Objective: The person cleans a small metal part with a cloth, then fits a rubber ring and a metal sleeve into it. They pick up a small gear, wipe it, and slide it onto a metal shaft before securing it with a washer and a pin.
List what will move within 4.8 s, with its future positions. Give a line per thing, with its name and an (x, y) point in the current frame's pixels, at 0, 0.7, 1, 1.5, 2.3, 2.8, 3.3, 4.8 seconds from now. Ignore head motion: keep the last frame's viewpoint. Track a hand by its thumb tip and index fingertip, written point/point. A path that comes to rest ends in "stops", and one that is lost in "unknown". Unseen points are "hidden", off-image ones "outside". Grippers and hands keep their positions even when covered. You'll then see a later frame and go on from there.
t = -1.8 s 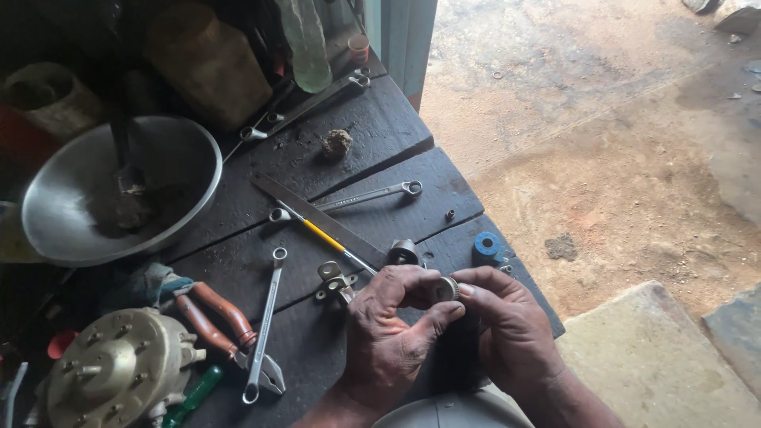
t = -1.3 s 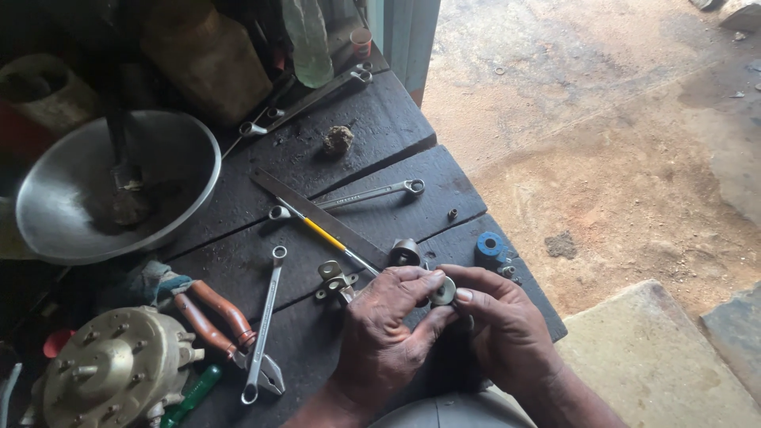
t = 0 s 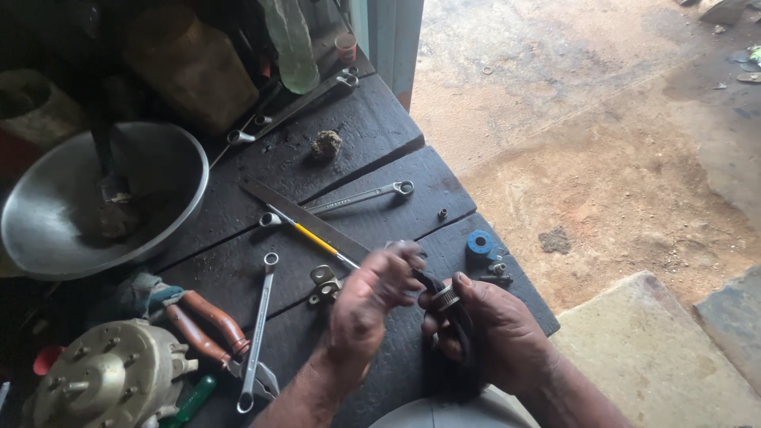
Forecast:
small round metal bushing: (445, 300) (426, 300) (428, 298) (415, 277) (413, 293) (419, 283) (423, 298) (418, 283)
dark grey cloth: (458, 345) (445, 342) (446, 342) (446, 331) (440, 336) (430, 337) (436, 338) (436, 333)
left hand: (388, 258)/(413, 255) (419, 270)/(416, 274) (415, 265)/(414, 270) (393, 247)/(403, 257) (410, 257)/(413, 267) (400, 249)/(401, 265) (409, 259)/(410, 270) (403, 246)/(403, 262)
right hand: (467, 275)/(439, 293) (444, 280)/(418, 295) (446, 282)/(426, 295) (453, 285)/(439, 278) (451, 278)/(420, 293) (426, 297)/(428, 285) (439, 281)/(421, 288) (452, 285)/(430, 287)

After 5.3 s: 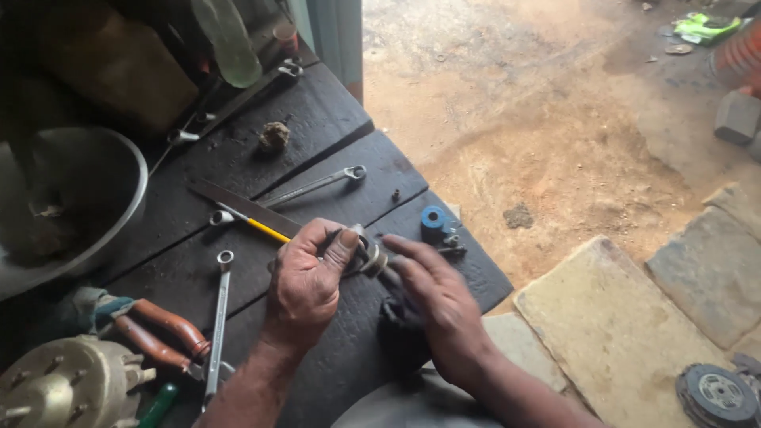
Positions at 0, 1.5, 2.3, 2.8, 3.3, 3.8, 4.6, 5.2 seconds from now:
small round metal bushing: (375, 262) (393, 306) (369, 295) (337, 296) (336, 287) (324, 279) (305, 266) hidden
dark grey cloth: (402, 319) (376, 338) (363, 320) (364, 331) (380, 291) (358, 322) (325, 335) (375, 322)
left hand: (352, 235)/(359, 249) (371, 291)/(389, 293) (367, 308)/(374, 290) (328, 302)/(336, 282) (313, 297)/(322, 273) (327, 301)/(336, 286) (286, 275)/(299, 262) (323, 288)/(336, 286)
right hand: (407, 276)/(384, 260) (379, 322)/(395, 292) (381, 304)/(385, 297) (364, 331)/(359, 307) (379, 299)/(375, 265) (351, 311)/(331, 284) (355, 351)/(335, 334) (376, 313)/(370, 279)

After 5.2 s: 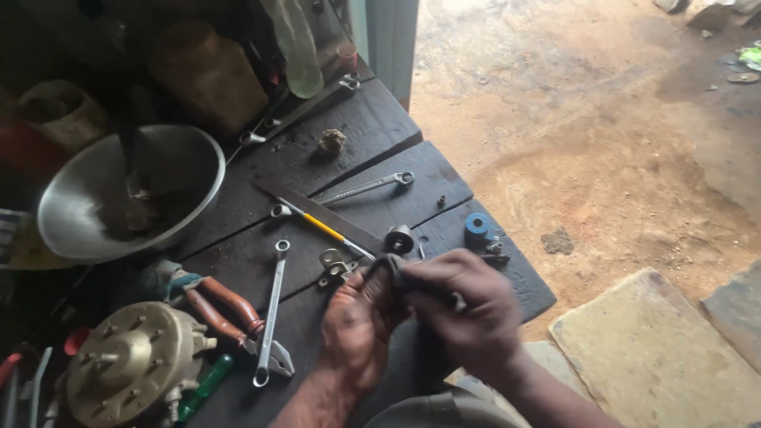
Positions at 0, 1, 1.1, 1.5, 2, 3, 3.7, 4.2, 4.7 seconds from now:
small round metal bushing: hidden hidden hidden hidden hidden (359, 163) (468, 296) (453, 296) (431, 269)
dark grey cloth: (419, 303) (430, 315) stops
left hand: (372, 269)/(383, 269) (370, 160)/(360, 172) (369, 161)/(360, 173) (366, 163)/(356, 172) (368, 158)/(358, 167) (381, 171)/(357, 157) (406, 261)/(417, 212) (389, 246)/(407, 222) (396, 255)/(399, 219)

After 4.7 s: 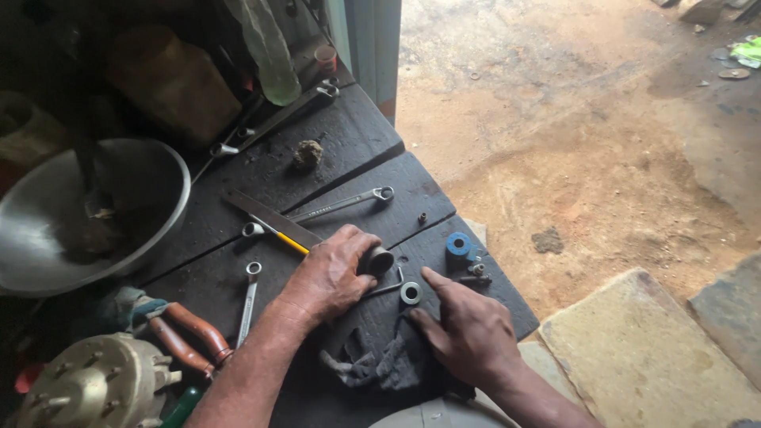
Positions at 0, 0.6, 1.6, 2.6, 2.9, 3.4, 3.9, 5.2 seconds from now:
dark grey cloth: (386, 357) (386, 357) (379, 391) (382, 402) (384, 386) (375, 386) (381, 376) (320, 361)
metal pin with flat head: (474, 281) (475, 283) (400, 360) (399, 349) (393, 347) (393, 342) hidden (444, 344)
left hand: (372, 283)/(375, 243) (393, 356)/(383, 305) (375, 364)/(379, 340) (388, 360)/(390, 358) (380, 353)/(388, 349) (384, 355)/(387, 344) (389, 359)/(388, 341) (450, 360)/(440, 351)
right hand: (416, 314)/(428, 270) (484, 289)/(489, 274) (412, 356)/(408, 363) (404, 362)/(401, 362) (391, 372)/(395, 349) (398, 357)/(401, 348) (399, 370)/(399, 353) (452, 345)/(433, 344)

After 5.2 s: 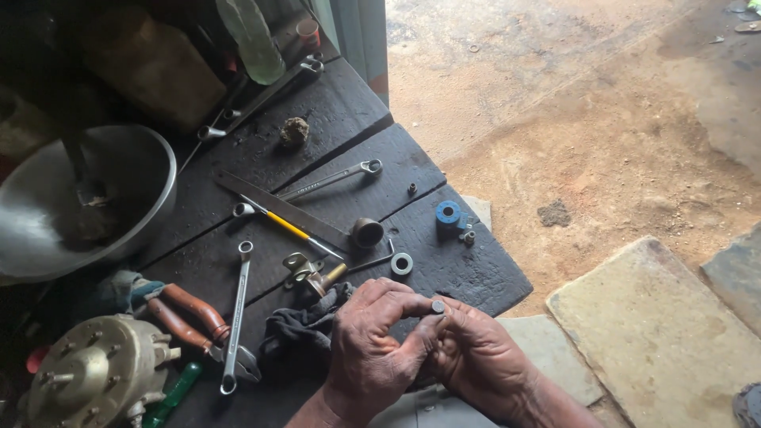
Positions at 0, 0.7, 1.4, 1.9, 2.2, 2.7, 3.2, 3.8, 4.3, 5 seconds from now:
dark grey cloth: (303, 331) (303, 331) (303, 331) (303, 331) (303, 331) (303, 331) (303, 331) (303, 331) (303, 331) (350, 333)
metal pin with flat head: (436, 307) (423, 320) (402, 289) hidden hidden hidden hidden hidden (346, 230) (472, 296)
left hand: (439, 317)/(429, 309) (430, 336)/(417, 323) (343, 284)/(340, 273) (285, 232)/(295, 213) (286, 231)/(298, 212) (287, 236)/(300, 214) (287, 239)/(300, 215) (294, 241)/(307, 218) (285, 239)/(302, 217) (350, 341)/(349, 320)
right hand: (444, 307)/(427, 308) (444, 331)/(430, 318) (409, 300)/(408, 286) (328, 239)/(339, 234) (329, 237)/(338, 235) (338, 233)/(341, 231) (326, 236)/(334, 227) (339, 237)/(341, 237) (347, 220)/(347, 214) (484, 289)/(468, 301)

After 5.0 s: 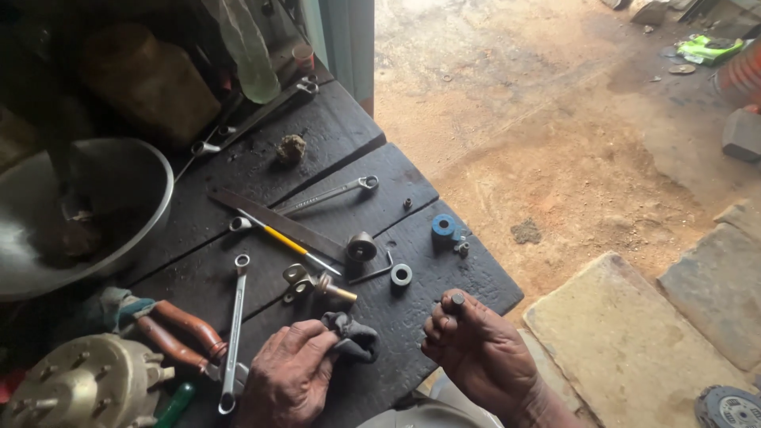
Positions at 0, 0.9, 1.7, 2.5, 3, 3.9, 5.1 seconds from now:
dark grey cloth: (347, 338) (293, 370) (329, 336) stops
metal pin with flat head: (455, 303) (395, 348) (488, 309) (441, 267) (447, 276) (439, 282) (431, 309)
bell-shaped metal sleeve: (360, 248) (360, 248) (360, 250) (412, 275) (413, 276) (416, 275) (430, 309)
left hand: (335, 357)/(335, 335) (312, 369)/(296, 338) (375, 259)/(361, 236) (417, 282)/(413, 259) (420, 285)/(418, 262) (427, 290)/(420, 267) (433, 331)/(427, 284)
right hand: (467, 296)/(452, 308) (408, 350)/(398, 337) (499, 312)/(491, 297) (459, 269)/(455, 257) (461, 285)/(464, 269) (449, 294)/(447, 277) (437, 323)/(425, 297)

